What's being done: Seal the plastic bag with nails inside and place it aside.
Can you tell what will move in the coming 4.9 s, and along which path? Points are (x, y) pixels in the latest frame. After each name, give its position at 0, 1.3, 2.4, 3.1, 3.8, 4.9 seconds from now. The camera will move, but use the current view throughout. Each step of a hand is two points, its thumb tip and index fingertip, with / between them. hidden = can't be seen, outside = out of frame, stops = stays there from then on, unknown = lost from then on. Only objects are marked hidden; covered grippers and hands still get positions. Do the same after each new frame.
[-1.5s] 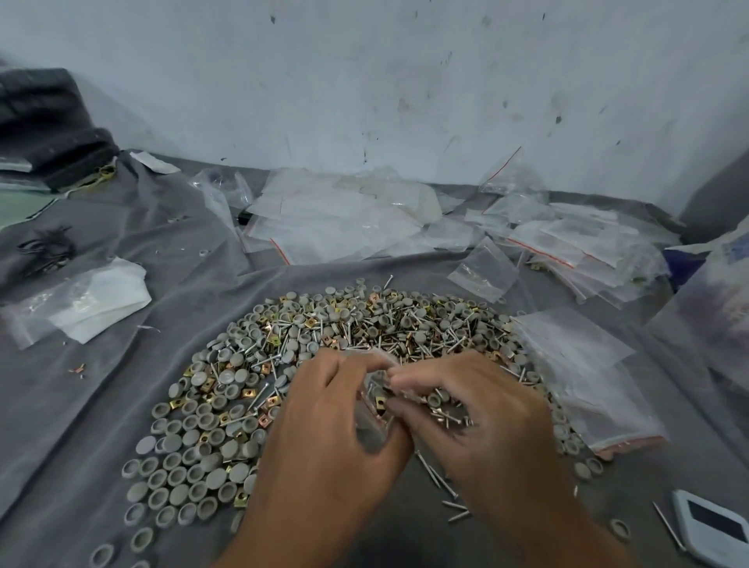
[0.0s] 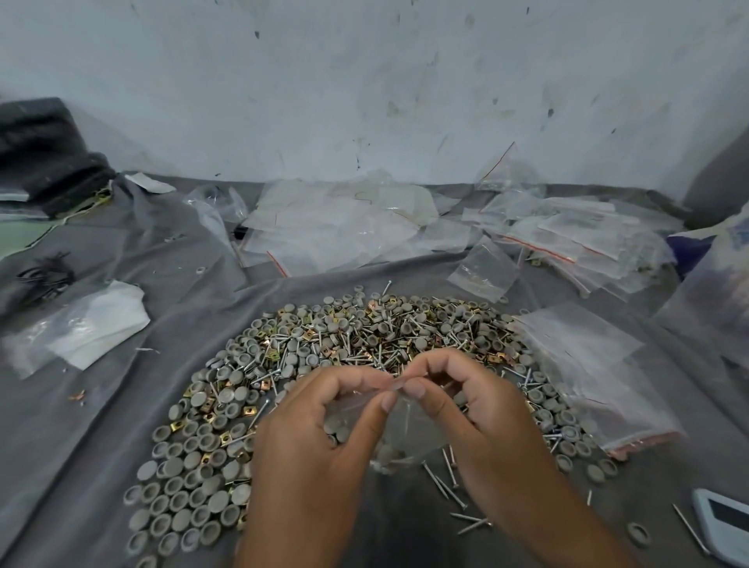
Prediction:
clear zip bag with red seal: (392, 427) (413, 411) (403, 428) (402, 433) (408, 437) (402, 431)
left hand: (398, 404)/(392, 380) (378, 400)/(352, 371) (383, 400)/(358, 382) (395, 402)/(360, 378) (396, 410)/(363, 383) (386, 402)/(320, 415)
right hand: (406, 379)/(397, 386) (442, 366)/(421, 365) (407, 400)/(428, 327) (397, 401)/(421, 332) (403, 400)/(432, 327) (441, 398)/(480, 348)

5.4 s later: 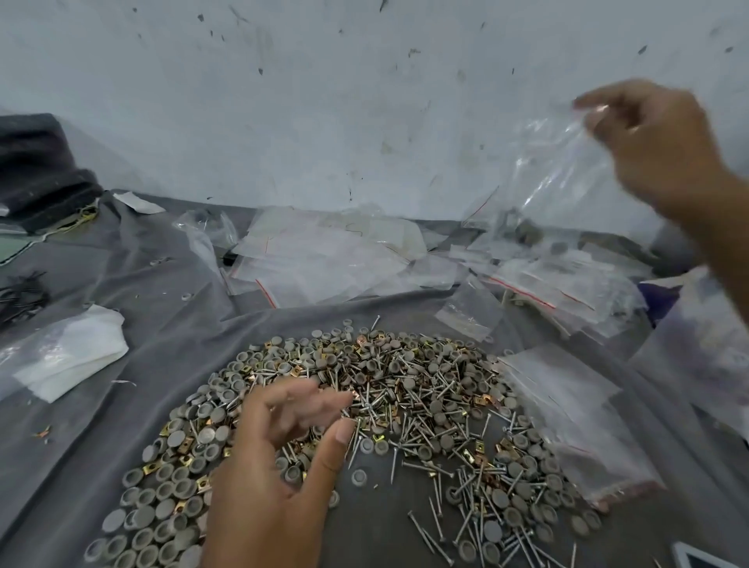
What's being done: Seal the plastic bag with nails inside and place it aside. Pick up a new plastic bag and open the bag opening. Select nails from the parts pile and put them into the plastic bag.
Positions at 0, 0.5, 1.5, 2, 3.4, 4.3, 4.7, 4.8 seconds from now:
clear zip bag with red seal: hidden hidden (384, 388) (376, 467) (403, 466) (393, 476) (376, 466) (375, 465)
left hand: (362, 434)/(323, 391) (281, 397)/(288, 388) (401, 458)/(365, 448) (370, 479)/(365, 413) (362, 465)/(377, 453) (403, 481)/(379, 406) (382, 475)/(357, 404) (380, 477)/(354, 404)
right hand: (590, 114)/(574, 106) (561, 265)/(559, 261) (355, 438)/(368, 443) (394, 445)/(398, 446) (404, 459)/(390, 420) (396, 368)/(386, 361) (331, 353)/(297, 349) (321, 363)/(299, 353)

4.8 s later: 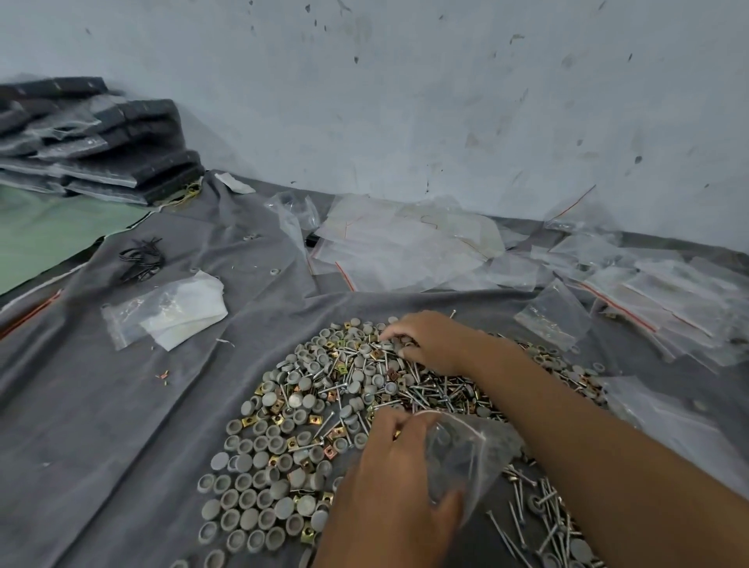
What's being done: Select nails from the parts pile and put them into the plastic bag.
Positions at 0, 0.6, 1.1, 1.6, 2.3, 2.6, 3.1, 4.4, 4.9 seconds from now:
clear zip bag with red seal: (468, 457) (468, 459) (472, 458) (463, 445) (463, 457) (453, 448) (451, 448) (450, 452) (451, 457)
gray plastic cap: hidden hidden (409, 344) (446, 371) hidden hidden hidden hidden hidden
gray plastic cap: hidden hidden hidden hidden hidden (416, 363) (455, 364) hidden hidden
left hand: (473, 469)/(448, 393) (473, 472)/(449, 393) (471, 472)/(445, 391) (472, 460)/(451, 393) (514, 483)/(473, 395) (497, 488)/(460, 392) (489, 482)/(453, 393) (479, 470)/(450, 396) (482, 478)/(448, 399)
right hand: (400, 349)/(379, 337) (394, 350)/(387, 348) (408, 343)/(408, 341) (437, 402)/(451, 375) (444, 350)/(444, 339) (412, 372)/(412, 357) (439, 380)/(430, 369) (368, 353)/(365, 349) (373, 342)/(377, 344)

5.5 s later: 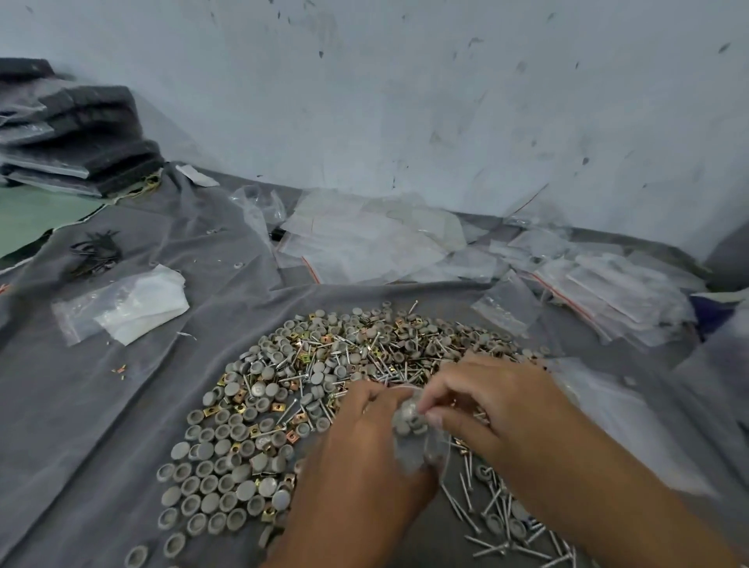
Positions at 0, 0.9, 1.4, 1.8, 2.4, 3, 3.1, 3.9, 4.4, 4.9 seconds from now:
steel nail: hidden (458, 445) (453, 445) (450, 436) (445, 416) hidden hidden hidden hidden hidden
steel nail: hidden hidden hidden (464, 450) (464, 450) (464, 450) (464, 450) (459, 463) (458, 453) (467, 410)
left hand: (447, 440)/(428, 390) (411, 431)/(415, 376) (418, 437)/(410, 380) (428, 446)/(415, 379) (450, 459)/(423, 392) (439, 454)/(414, 376) stops
right hand: (416, 417)/(415, 419) (510, 405)/(512, 398) (455, 448)/(465, 443) (480, 411)/(473, 410) (441, 404)/(430, 385) (463, 464)/(474, 453) (459, 478)/(470, 457) (456, 441)/(454, 438) (458, 452)/(456, 448) (468, 404)/(465, 414)

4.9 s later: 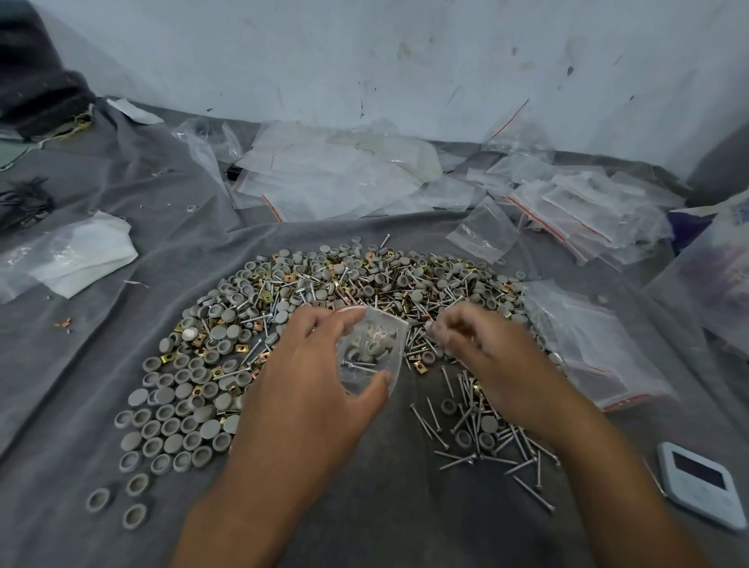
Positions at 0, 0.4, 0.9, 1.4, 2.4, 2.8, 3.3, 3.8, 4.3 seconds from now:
steel nail: (432, 333) (396, 334) hidden hidden hidden hidden hidden hidden hidden
steel nail: (420, 420) (420, 420) (420, 420) (427, 413) (434, 354) (394, 323) hidden hidden hidden
right hand: (433, 327)/(431, 337) (395, 333)/(393, 310) (416, 415)/(430, 403) (433, 417)/(435, 395) (427, 358)/(428, 373) (391, 328)/(395, 321) (424, 343)/(424, 333) (416, 355)/(409, 340) (420, 353)/(413, 345)

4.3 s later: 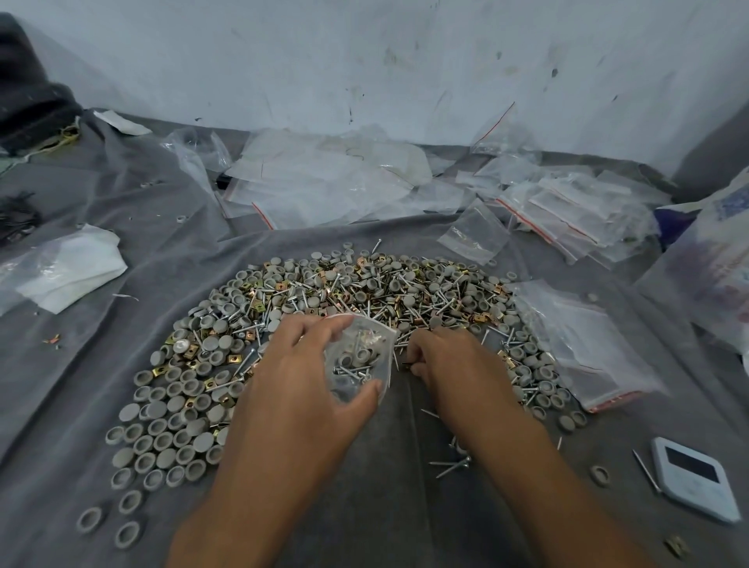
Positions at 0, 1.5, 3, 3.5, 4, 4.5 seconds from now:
square copper-colored nut: hidden hidden hidden hidden (469, 373) (442, 324)
right hand: (413, 358)/(406, 350) (394, 380)/(396, 364) (464, 368)/(465, 346) (472, 360)/(468, 354) (460, 374)/(468, 368) (440, 332)/(446, 326)

